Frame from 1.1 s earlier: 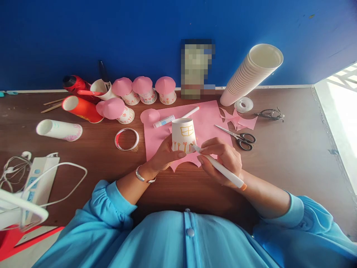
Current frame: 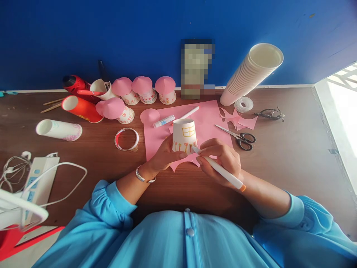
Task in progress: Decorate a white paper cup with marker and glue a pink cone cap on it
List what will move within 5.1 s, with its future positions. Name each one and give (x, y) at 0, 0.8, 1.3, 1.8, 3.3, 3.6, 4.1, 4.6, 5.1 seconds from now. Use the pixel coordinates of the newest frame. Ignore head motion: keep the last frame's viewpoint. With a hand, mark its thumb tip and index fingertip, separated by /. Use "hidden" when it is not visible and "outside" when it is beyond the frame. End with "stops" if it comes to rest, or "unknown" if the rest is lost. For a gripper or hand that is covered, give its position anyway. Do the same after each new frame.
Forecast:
white marker with orange end: (221, 170) (221, 170) (222, 171) (222, 169) (222, 171) (222, 172) (223, 172) (220, 152) (211, 158)
left hand: (189, 155)/(192, 140) (188, 154)/(191, 139) (187, 154)/(190, 138) (184, 148)/(190, 133) (186, 151)/(191, 134) (185, 151)/(190, 134) (186, 151)/(191, 134) (180, 145)/(189, 133) (182, 149)/(191, 135)
right hand: (198, 155)/(199, 157) (198, 155)/(200, 159) (198, 156)/(199, 159) (200, 155)/(201, 156) (199, 155)/(201, 159) (199, 156)/(200, 160) (199, 157)/(200, 161) (199, 146)/(201, 141) (198, 152)/(191, 149)

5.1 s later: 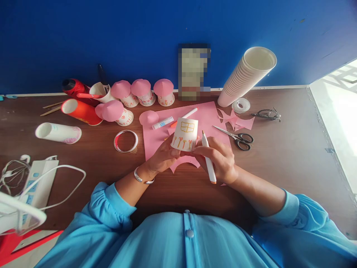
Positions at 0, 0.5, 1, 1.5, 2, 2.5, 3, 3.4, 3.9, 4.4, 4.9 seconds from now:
white marker with orange end: (209, 159) (220, 170) (220, 168) (219, 168) (218, 168) (218, 168) (218, 168) (219, 168) (218, 169) stops
right hand: (196, 152)/(189, 150) (205, 172)/(193, 146) (199, 158)/(201, 158) (198, 156)/(199, 158) (197, 155)/(199, 158) (198, 154)/(197, 157) (198, 154)/(199, 157) (198, 154)/(199, 156) (198, 155)/(199, 158) (199, 157)/(199, 159) (199, 157)/(199, 161)

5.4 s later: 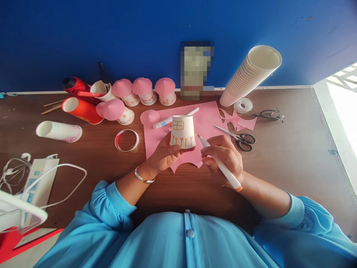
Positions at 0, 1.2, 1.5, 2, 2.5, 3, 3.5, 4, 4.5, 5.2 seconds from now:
white marker with orange end: (222, 165) (233, 154) (219, 167) (217, 163) stops
right hand: (204, 160)/(200, 152) (218, 164)/(220, 132) (204, 161)/(200, 154) (199, 155)/(199, 155) stops

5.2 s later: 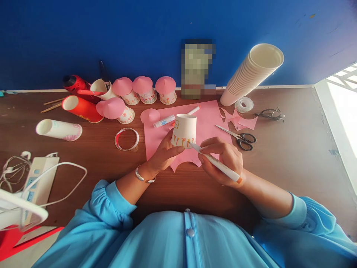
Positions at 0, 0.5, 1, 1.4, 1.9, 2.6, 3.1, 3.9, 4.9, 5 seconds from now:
white marker with orange end: (216, 163) (218, 138) (213, 137) (228, 162) (220, 159) (219, 158) (218, 158) (219, 158) (230, 150) (231, 141)
right hand: (200, 153)/(201, 155) (188, 156)/(204, 126) (191, 147)/(198, 127) (221, 165)/(202, 141) (204, 153)/(202, 154) (202, 153)/(201, 152) (202, 152)/(201, 152) (203, 151)/(202, 152) (216, 151)/(210, 148) (213, 148)/(212, 138)

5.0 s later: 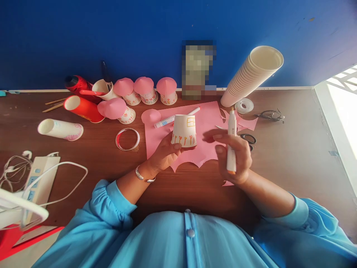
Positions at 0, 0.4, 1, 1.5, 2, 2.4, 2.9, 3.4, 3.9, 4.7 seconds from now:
white marker with orange end: (231, 141) (218, 134) (229, 137) (221, 160) stops
right hand: (214, 148)/(213, 138) (192, 150)/(201, 131) (205, 147)/(213, 128) (207, 156)/(204, 155) stops

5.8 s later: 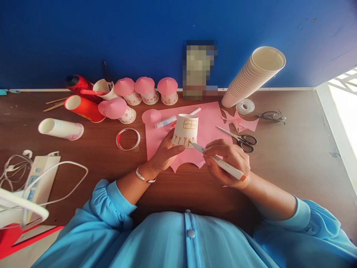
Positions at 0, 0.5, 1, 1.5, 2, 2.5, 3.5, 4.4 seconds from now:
white marker with orange end: (219, 162) (233, 150) (227, 159) (225, 158) (225, 158) (221, 159) stops
left hand: (187, 146)/(188, 130) (182, 143)/(186, 129) (178, 139)/(185, 129) (178, 139)/(185, 125) (178, 140)/(186, 124) (179, 141)/(185, 125) (179, 139)/(184, 122) (181, 143)/(185, 125)
right hand: (206, 156)/(203, 156) (221, 159)/(211, 141) (213, 158)/(205, 150) (213, 156)/(205, 151) (211, 155)/(205, 151) (209, 157)/(202, 153) (205, 155)/(204, 156) (206, 154)/(205, 155)

